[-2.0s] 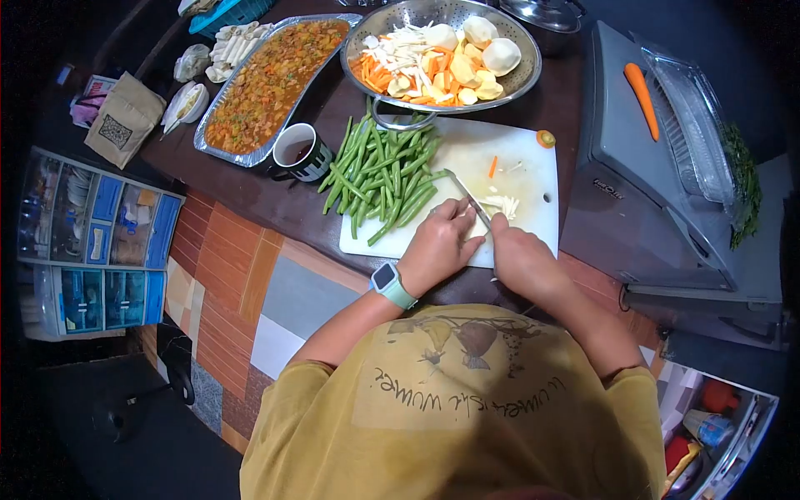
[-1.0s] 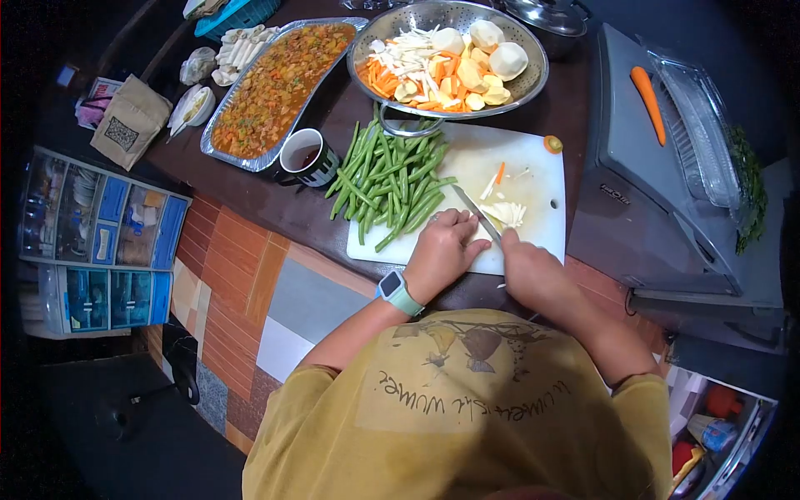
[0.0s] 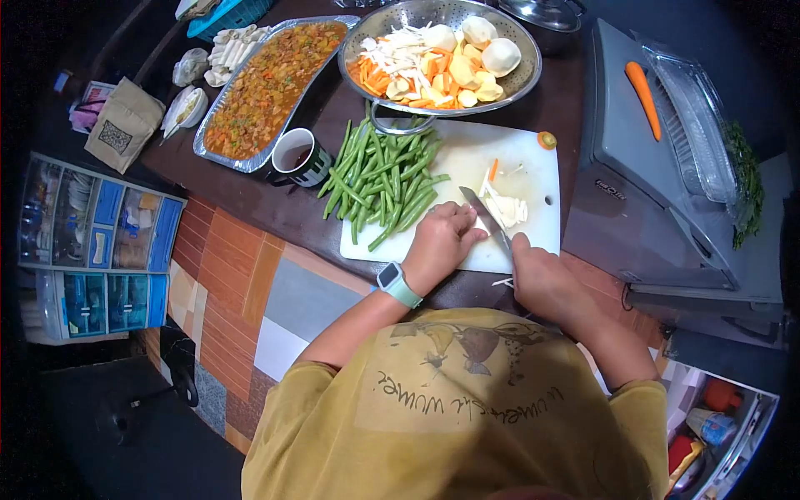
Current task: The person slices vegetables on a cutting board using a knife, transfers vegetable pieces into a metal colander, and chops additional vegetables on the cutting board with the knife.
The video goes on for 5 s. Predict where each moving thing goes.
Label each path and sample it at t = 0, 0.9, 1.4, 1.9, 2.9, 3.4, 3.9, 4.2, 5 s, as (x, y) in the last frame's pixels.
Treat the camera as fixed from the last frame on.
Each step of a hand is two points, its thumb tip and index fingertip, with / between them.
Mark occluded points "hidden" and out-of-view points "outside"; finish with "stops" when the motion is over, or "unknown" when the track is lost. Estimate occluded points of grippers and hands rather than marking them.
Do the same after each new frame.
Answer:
kitchen knife with blue handle: (495, 229) (489, 228) (483, 225) (480, 219) (479, 223) (476, 223) (489, 237) (475, 222) (483, 234)
left hand: (483, 235)/(475, 218) (478, 231)/(468, 222) (476, 232)/(467, 223) (475, 234)/(469, 223) (470, 234)/(466, 228) (470, 233)/(466, 227) (468, 233)/(464, 231) (470, 232)/(468, 226) (464, 237)/(460, 234)
right hand: (525, 263)/(522, 258) (523, 264)/(519, 257) (514, 261)/(511, 252) (500, 247)/(509, 244) (506, 256)/(508, 250) (504, 254)/(504, 247) (522, 267)/(523, 263) (495, 246)/(505, 243) (511, 258)/(513, 253)

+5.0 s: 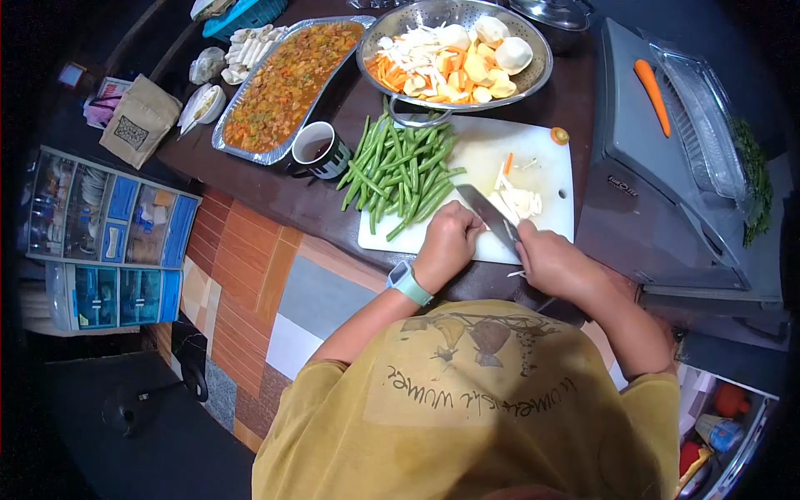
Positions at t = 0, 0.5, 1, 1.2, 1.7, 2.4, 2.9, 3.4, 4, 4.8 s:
kitchen knife with blue handle: (499, 225) (519, 212) (542, 229) (523, 213) (494, 90) (487, 53) (552, 178) (536, 200) (548, 198) (552, 201)
bunch of white vegetable strips: (516, 204) (505, 211) (528, 193) (512, 180) (454, 33) (449, 29) (411, 40) stops
peeled round white root vegetable: (452, 37) (452, 37) (452, 37) (452, 37) hidden hidden (453, 35) (446, 28) (504, 229) (506, 213)
left hand: (480, 228)/(476, 225) (490, 224)/(487, 217) (547, 206)/(534, 166) (527, 181)/(514, 157) (470, 21)/(454, 5) (463, 55)/(471, 41) (458, 38)/(449, 27) (459, 28)/(434, 21) (511, 226)/(512, 212) (508, 137)/(511, 131)
right hand: (527, 248)/(528, 244) (533, 231)/(542, 229) (544, 231)/(547, 240) (517, 217)/(520, 228) (494, 94)/(503, 102) (506, 68)/(501, 63) (578, 207)/(575, 189) (550, 224)/(547, 215) (561, 224)/(562, 216) (561, 227)/(560, 222)

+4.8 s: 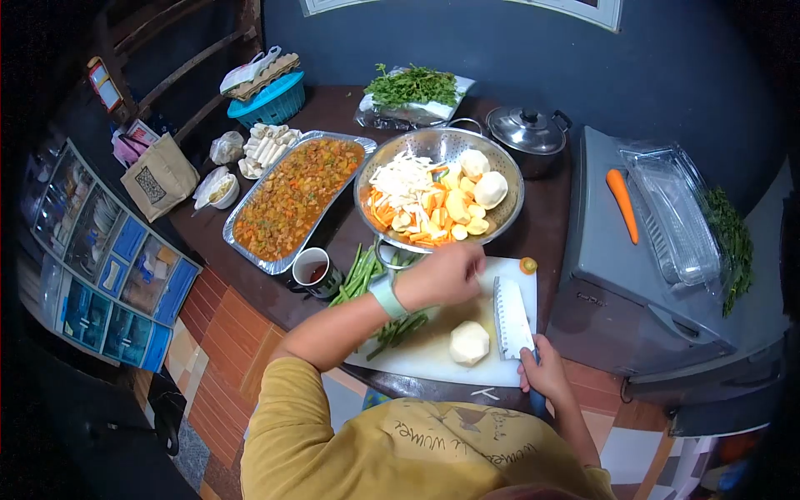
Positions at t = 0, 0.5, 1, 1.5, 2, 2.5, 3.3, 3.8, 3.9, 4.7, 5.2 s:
kitchen knife with blue handle: (515, 327) (515, 327) (514, 325) (515, 326) (507, 327) (506, 339) (519, 316) (483, 260) (490, 276) (536, 331) (512, 332)
single green bean: hidden hidden hidden (419, 103) (377, 283) hidden hidden hidden hidden hidden hidden
left hand: (472, 280)/(475, 274) (446, 174)/(435, 174) (437, 189)/(432, 184) (428, 115)/(425, 116) (384, 298)/(375, 283) (466, 355)/(469, 331) (471, 410)/(479, 400) (475, 405)/(482, 395) (478, 406)/(481, 396) (474, 381)/(482, 374) (469, 342)/(472, 325)
right hand: (521, 350)/(522, 345) (523, 349)/(521, 348) (523, 350)/(521, 349) (522, 350)/(520, 346) (516, 351)/(519, 340) (522, 361)/(525, 353) (525, 342)/(530, 335) (501, 293)/(502, 268) (507, 307)/(509, 286) (540, 353)/(544, 337) (525, 364)/(527, 343)

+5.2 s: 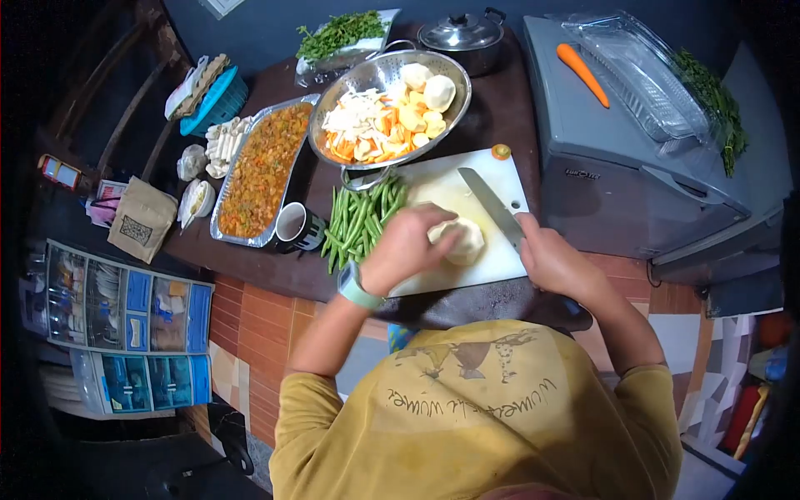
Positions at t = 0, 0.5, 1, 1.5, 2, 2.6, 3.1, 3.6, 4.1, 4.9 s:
kitchen knife with blue handle: (500, 216) (499, 245) (472, 224) (481, 235) (486, 240) (483, 242) (467, 231) (481, 242) (468, 234) (467, 234)
left hand: (454, 235)/(453, 217) (471, 251)/(467, 222) (470, 253)/(465, 223) (470, 254)/(465, 225) (470, 253)/(462, 227) (470, 252)/(459, 232) (469, 254)/(456, 232) (469, 252)/(455, 233) (469, 254)/(454, 236) (468, 255)/(453, 239)
right hand: (524, 245)/(520, 224) (534, 273)/(531, 265) (501, 249)/(501, 247) (512, 256)/(514, 262) (524, 271)/(525, 268) (519, 263)/(523, 261) (490, 252)/(498, 248) (527, 272)/(526, 264) (491, 252)/(499, 250) (490, 253)/(501, 250)

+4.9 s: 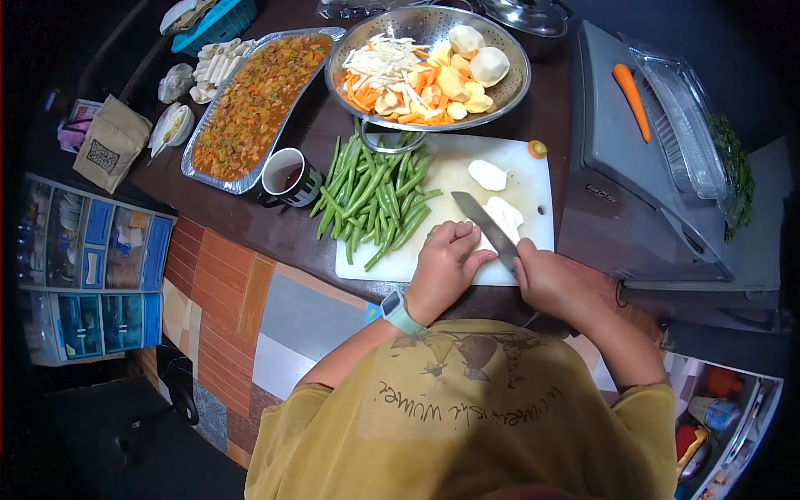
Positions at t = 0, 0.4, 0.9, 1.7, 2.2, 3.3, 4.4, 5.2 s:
kitchen knife with blue handle: (494, 232) (499, 248) (506, 252) (500, 251) (483, 234) (497, 256) (499, 254) (471, 236)
peeled round white root vegetable: (479, 240) (476, 237) (476, 238) (471, 243) (470, 242) (468, 243) (470, 244) (461, 244)
right hand: (515, 260)/(525, 259) (523, 281)/(530, 277) (542, 287)/(544, 284) (526, 282)/(538, 281) (504, 260)/(513, 257) (531, 297)/(541, 295) (528, 285)/(539, 283) (492, 264)/(502, 259)

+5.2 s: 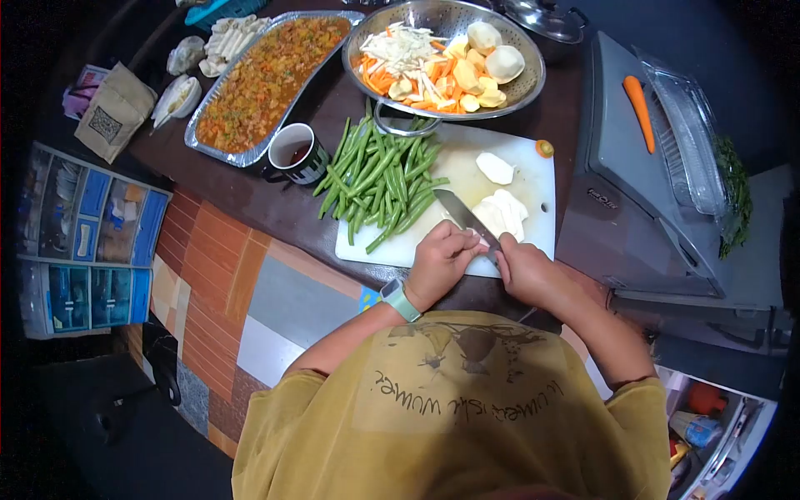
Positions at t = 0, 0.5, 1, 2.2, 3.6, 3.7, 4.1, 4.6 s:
kitchen knife with blue handle: (476, 226) (570, 225) (565, 244) (522, 235) (508, 236) (510, 236) (512, 246) (494, 230)
peeled round white root vegetable: (466, 232) (494, 238) (496, 235) (471, 225) (475, 228) (475, 230) (478, 230) (478, 224)
left hand: (482, 249)/(477, 238) (476, 249)/(507, 225) (473, 251)/(503, 229) (477, 236)/(467, 204) (476, 243)/(475, 213) (476, 244)/(474, 215) (479, 239)/(479, 220) (483, 233)/(481, 226)
right hand: (495, 255)/(505, 251) (581, 257)/(588, 258) (576, 274)/(582, 276) (537, 263)/(540, 261) (527, 266)/(529, 263) (528, 267)/(530, 264) (534, 283)/(536, 276) (522, 270)/(519, 270)

